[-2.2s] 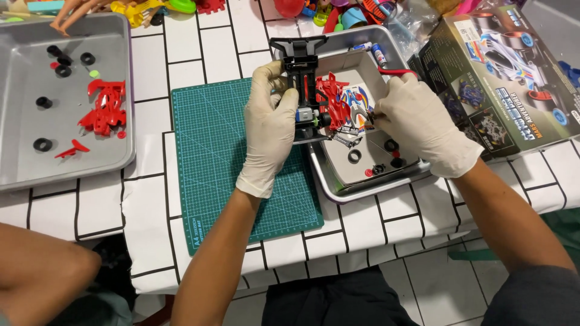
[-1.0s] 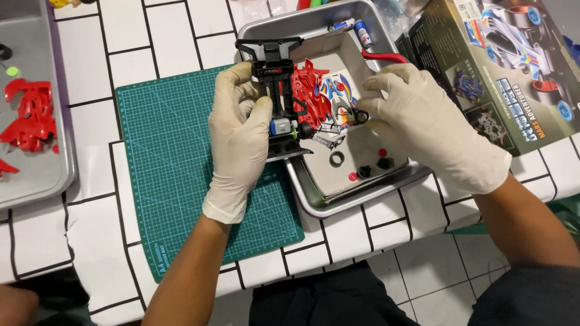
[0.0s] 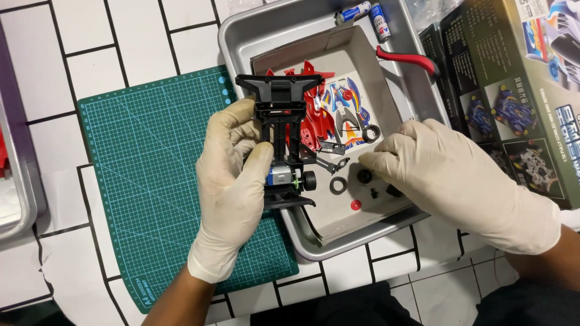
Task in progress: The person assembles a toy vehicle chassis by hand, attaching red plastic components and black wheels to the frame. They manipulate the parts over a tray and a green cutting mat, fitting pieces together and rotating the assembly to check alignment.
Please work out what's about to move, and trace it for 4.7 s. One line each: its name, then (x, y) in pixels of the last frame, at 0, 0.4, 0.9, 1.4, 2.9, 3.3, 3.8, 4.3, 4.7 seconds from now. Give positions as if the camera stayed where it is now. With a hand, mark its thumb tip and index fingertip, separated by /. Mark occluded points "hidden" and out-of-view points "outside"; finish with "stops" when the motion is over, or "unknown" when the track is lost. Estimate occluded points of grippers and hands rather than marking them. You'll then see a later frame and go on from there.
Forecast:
black toy car chassis: (282, 141) (281, 141) (257, 126) (260, 134) (266, 160) (269, 166) stops
left hand: (267, 146)/(255, 104) (265, 146)/(253, 103) (242, 131)/(224, 89) (244, 133)/(231, 95) (252, 138)/(246, 116) (245, 137)/(255, 134) (254, 139)/(263, 134) (254, 147)/(251, 109) (258, 149)/(235, 84)
right hand: (401, 154)/(365, 150) (391, 166)/(376, 171) (381, 165)/(360, 153) (361, 130)/(366, 135) (272, 119)/(257, 135) (259, 123)/(246, 126) (277, 107)/(273, 108) (283, 109)/(272, 110) (276, 112)/(271, 107)

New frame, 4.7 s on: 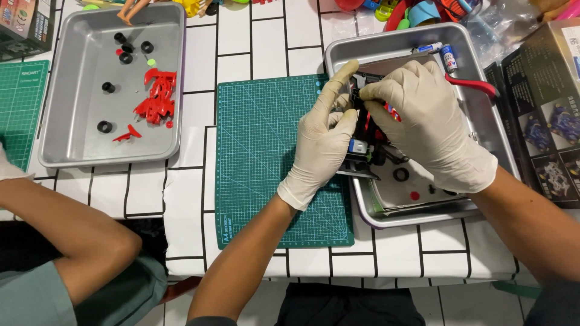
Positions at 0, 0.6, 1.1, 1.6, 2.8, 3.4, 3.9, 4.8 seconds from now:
left hand: (352, 116)/(351, 64) (348, 105)/(331, 67) (344, 103)/(335, 70) (349, 108)/(343, 79) (341, 106)/(338, 76) (342, 106)/(338, 75) (341, 107)/(340, 77) (346, 107)/(342, 78)
right hand: (368, 93)/(368, 87) (368, 97)/(359, 95) (367, 105)/(365, 87) (367, 104)/(364, 91) (419, 155)/(412, 151) (427, 129)/(398, 120) (434, 178)/(438, 178) (434, 151)/(421, 142)

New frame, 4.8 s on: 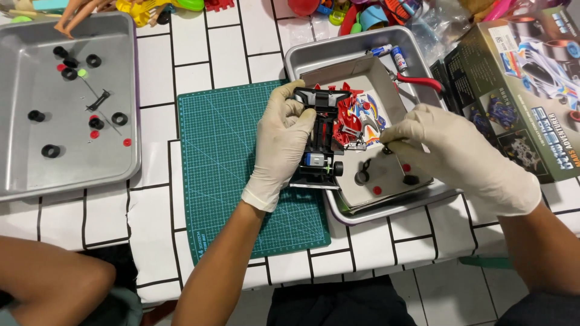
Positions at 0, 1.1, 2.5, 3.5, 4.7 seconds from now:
black toy car chassis: (319, 137) (324, 140) (329, 137) (330, 134) (336, 137)
left hand: (311, 112)/(304, 84) (316, 116)/(313, 93) (318, 113)/(312, 100) (318, 109)/(314, 100) (326, 114)/(319, 114)
right hand: (396, 147)/(384, 140) (325, 121)/(322, 108) (333, 105)/(330, 99) (342, 117)/(342, 50) (336, 113)/(329, 81)

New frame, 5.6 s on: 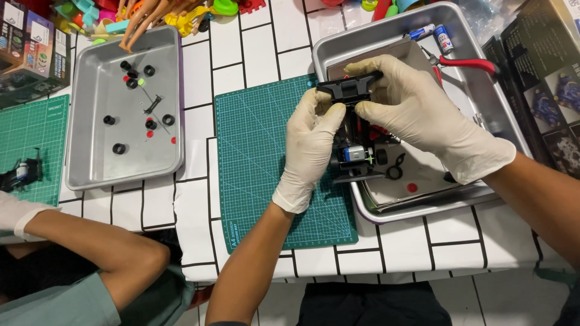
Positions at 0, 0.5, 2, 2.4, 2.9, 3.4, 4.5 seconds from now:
black toy car chassis: (353, 129) (352, 130) (329, 118) (329, 118) (317, 112) (319, 112) (330, 107)
red toy car body shell: (378, 132) (378, 132) (378, 132) (365, 96) (363, 100) (359, 103) (367, 126)
small black plastic chassis cover: hidden hidden (383, 141) hidden hidden hidden (372, 108)
left hand: (341, 105)/(341, 104) (342, 106)/(341, 108) (310, 94)/(314, 104) (308, 96)/(317, 101) (298, 92)/(310, 94) (302, 94)/(308, 86) (321, 110)/(309, 76)
right hand: (359, 109)/(347, 73) (355, 109)/(347, 75) (387, 123)/(386, 107) (386, 124)/(395, 120) (403, 140)/(401, 131) (390, 136)/(411, 132) (386, 108)/(368, 100)

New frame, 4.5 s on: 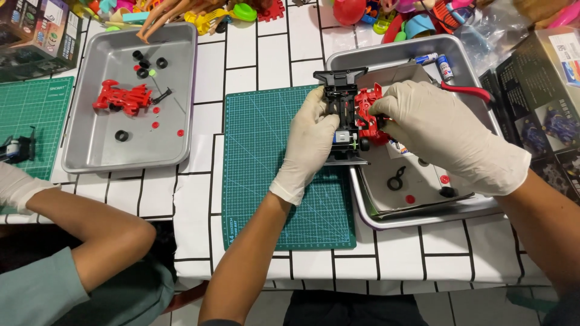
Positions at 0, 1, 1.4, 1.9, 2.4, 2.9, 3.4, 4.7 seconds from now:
black toy car chassis: (343, 116) (355, 130) (362, 141) (361, 136) (364, 135) (362, 135) (358, 140) (366, 141)
small black plastic chassis cover: (382, 120) (358, 92) (361, 108) (361, 100) (359, 101) (357, 102) (357, 106) (366, 111)
left hand: (336, 117)/(325, 84) (353, 120)/(345, 92) (354, 121)/(365, 96) (353, 124)/(362, 81) (354, 124)/(361, 85) (354, 123)/(359, 90) (347, 106)/(354, 96) (352, 114)/(355, 86)
right hand: (395, 122)/(378, 113) (391, 102)/(372, 83) (383, 110)/(368, 99) (381, 108)/(372, 90) (378, 105)/(371, 95) (379, 104)/(370, 98) (374, 110)/(363, 105) (378, 110)/(379, 81)

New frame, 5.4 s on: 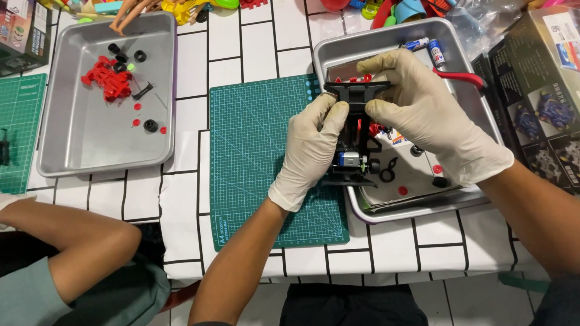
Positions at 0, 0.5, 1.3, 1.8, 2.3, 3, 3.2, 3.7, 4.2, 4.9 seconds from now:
black toy car chassis: (353, 133) (354, 136) (353, 134) (351, 129) (351, 135) (355, 127) (355, 128) (357, 127) (347, 117) (320, 100)
small black plastic chassis cover: (357, 105) (358, 107) (355, 106) (351, 101) (350, 99) (349, 96) (350, 97) (355, 96) (346, 88) (317, 71)
left hand: (345, 104)/(337, 125) (345, 106)/(337, 129) (340, 105)/(333, 128) (340, 102)/(327, 124) (345, 103)/(338, 122) (351, 118)/(358, 95) (350, 116)/(344, 89) (352, 120)/(350, 86) (337, 108)/(332, 79) (307, 95)/(300, 65)
right hand: (367, 107)/(363, 70) (366, 109)/(362, 74) (371, 103)/(365, 71) (368, 95)/(367, 61) (358, 103)/(356, 79) (366, 94)/(367, 78) (368, 99)/(365, 78) (377, 92)/(381, 95) (388, 79)/(387, 54) (415, 113)/(443, 131)

